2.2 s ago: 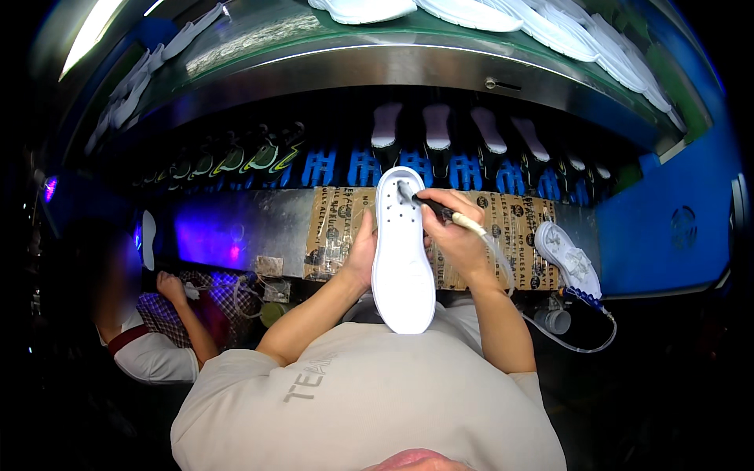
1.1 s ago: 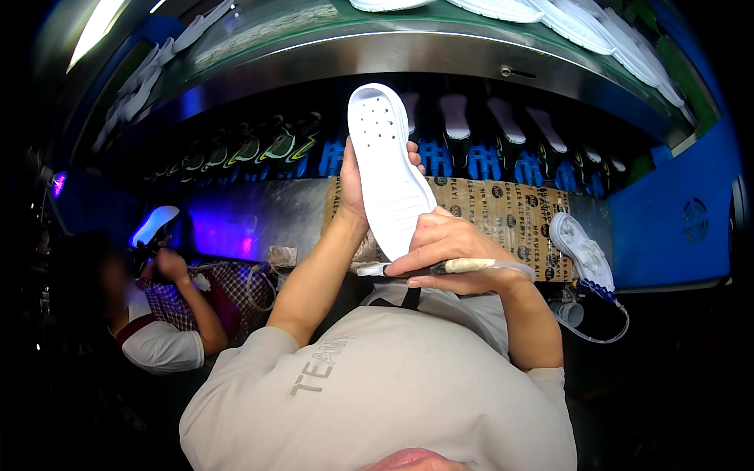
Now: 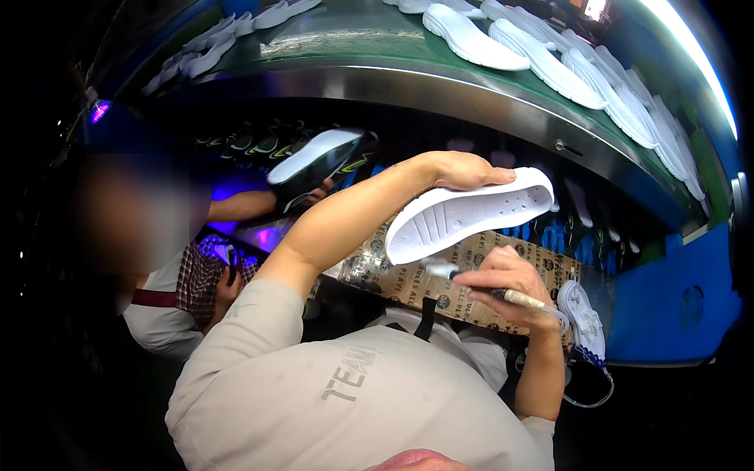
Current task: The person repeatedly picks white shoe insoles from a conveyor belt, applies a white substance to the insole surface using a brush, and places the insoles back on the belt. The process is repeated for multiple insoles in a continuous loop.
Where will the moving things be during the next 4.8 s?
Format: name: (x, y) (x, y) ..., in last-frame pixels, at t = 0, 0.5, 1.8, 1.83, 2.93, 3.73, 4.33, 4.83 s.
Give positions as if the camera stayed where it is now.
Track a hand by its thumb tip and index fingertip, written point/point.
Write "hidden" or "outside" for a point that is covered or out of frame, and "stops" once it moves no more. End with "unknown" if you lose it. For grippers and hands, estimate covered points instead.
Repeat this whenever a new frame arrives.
glue brush with hose: (489, 288) (505, 280) (493, 260) (489, 257) (473, 264) (536, 268) (502, 253) (475, 253)
white shoe insole: (471, 214) (458, 220) (421, 31) (424, 30) (451, 43) stops
white shoe insole: (285, 12) (285, 12) (285, 12) (285, 12) (296, 8) (373, 75) (445, 274) (452, 259)
left hand: (517, 174)/(501, 187) (508, 195)/(483, 198) (365, 30)/(358, 14) (369, 30)/(365, 13) (303, 26)/(292, 20) (274, 107)/(297, 86) (419, 225)/(463, 239) (427, 204)/(467, 212)
right hand: (470, 292)/(459, 279) (491, 289)/(483, 273) (483, 264)/(482, 246) (481, 263)/(480, 245) (465, 263)/(468, 249) (531, 267)/(535, 256) (486, 252)/(487, 240) (466, 253)/(463, 238)

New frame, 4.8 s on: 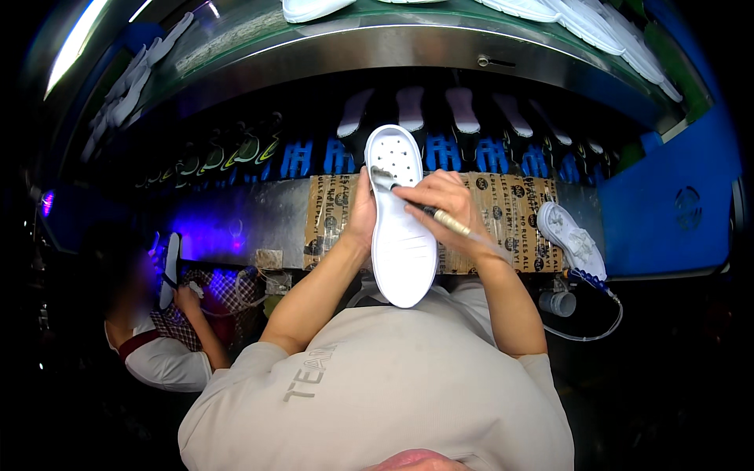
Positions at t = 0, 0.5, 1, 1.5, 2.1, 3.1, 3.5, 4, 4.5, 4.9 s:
glue brush with hose: (422, 204) (423, 214) (430, 239) (442, 257) (457, 218) (497, 216) (485, 230) (479, 227) (506, 194) (437, 198)
white shoe insole: (399, 217) (385, 186) (368, 166) (377, 161) (391, 189) (344, 190) outside stops
white shoe insole: hidden hidden hidden (116, 108) (116, 108) (116, 108) (123, 98) (130, 90) (271, 193) (388, 239)
left hand: (361, 166)/(407, 161) (346, 142)/(400, 133) (328, 116)/(386, 108) (370, 82)/(426, 99) (459, 130)/(441, 147) (356, 118)/(371, 136) outside (133, 112)/(114, 116) (214, 149)/(250, 120) (344, 192)/(394, 189)
right hand: (412, 206)/(403, 192) (404, 225)/(394, 208) (410, 272)/(395, 255) (427, 276)/(411, 266) (436, 241)/(423, 228) (478, 232)/(468, 211) (471, 241)/(463, 221) (470, 238)/(462, 219) (502, 198)/(497, 183) (420, 201)/(415, 188)

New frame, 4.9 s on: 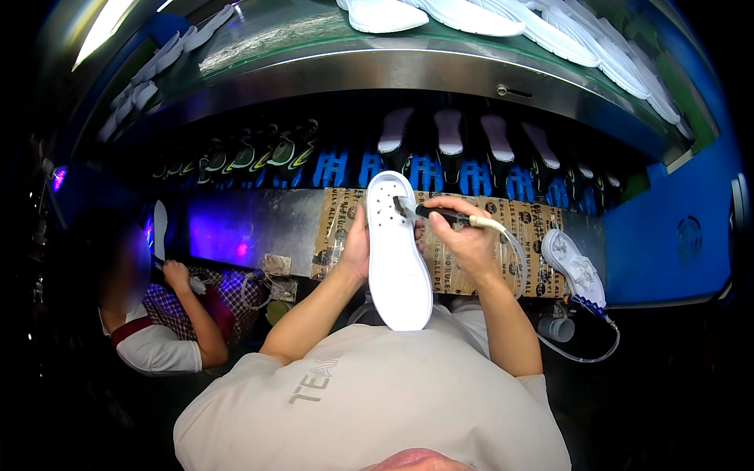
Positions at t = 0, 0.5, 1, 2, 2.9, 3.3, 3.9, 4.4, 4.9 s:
glue brush with hose: (448, 214) (419, 216) (411, 236) (418, 259) (450, 219) (463, 225) (472, 210) (448, 224) (437, 244)
white shoe insole: (397, 251) (404, 234) (380, 207) (397, 160) (387, 187) (370, 189) (343, 140) (338, 21) (338, 21)
left hand: (359, 203)/(407, 204) (366, 185)/(406, 180) (342, 159)/(392, 152) (404, 86)/(433, 114) (434, 133)/(424, 153) (409, 137)/(401, 157) (341, 63)/(371, 85) (273, 41)/(262, 42) (220, 49)/(218, 40)
right hand: (432, 216)/(428, 204) (406, 222)/(400, 206) (391, 257)/(379, 242) (406, 273)/(387, 258) (432, 236)/(417, 216) (445, 233)/(428, 216) (449, 225)/(440, 202) (436, 230)/(432, 212) (429, 249)/(427, 234)

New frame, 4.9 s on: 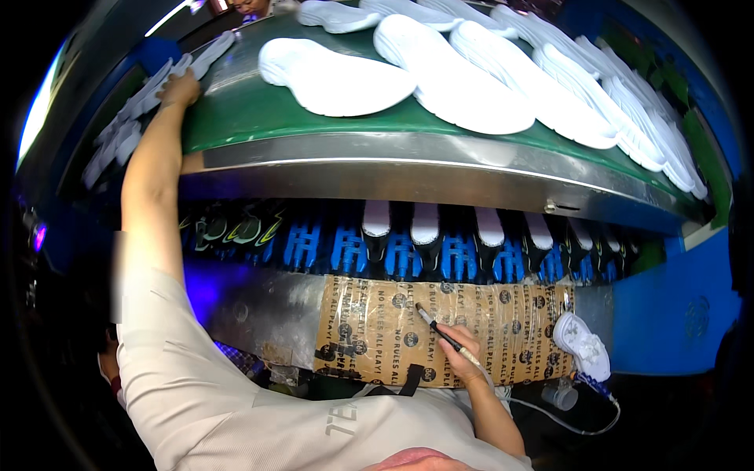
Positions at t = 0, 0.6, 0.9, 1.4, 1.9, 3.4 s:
glue brush with hose: (448, 337) (446, 331) (476, 329) (505, 347) (442, 346) (450, 400)
white shoe insole: (212, 54) (210, 73) (170, 102) (398, 370) (410, 344) (429, 276)
left hand: (190, 84)/(190, 72) (195, 107)/(169, 109) (128, 183)/(141, 163) (365, 315)/(422, 319) (376, 301)/(421, 294) (409, 218)/(474, 239)
right hand: (440, 341)/(438, 327) (436, 334)/(435, 319) (463, 331)/(464, 317) (495, 350)/(495, 334) (426, 345)/(419, 332) (427, 417)/(412, 411)

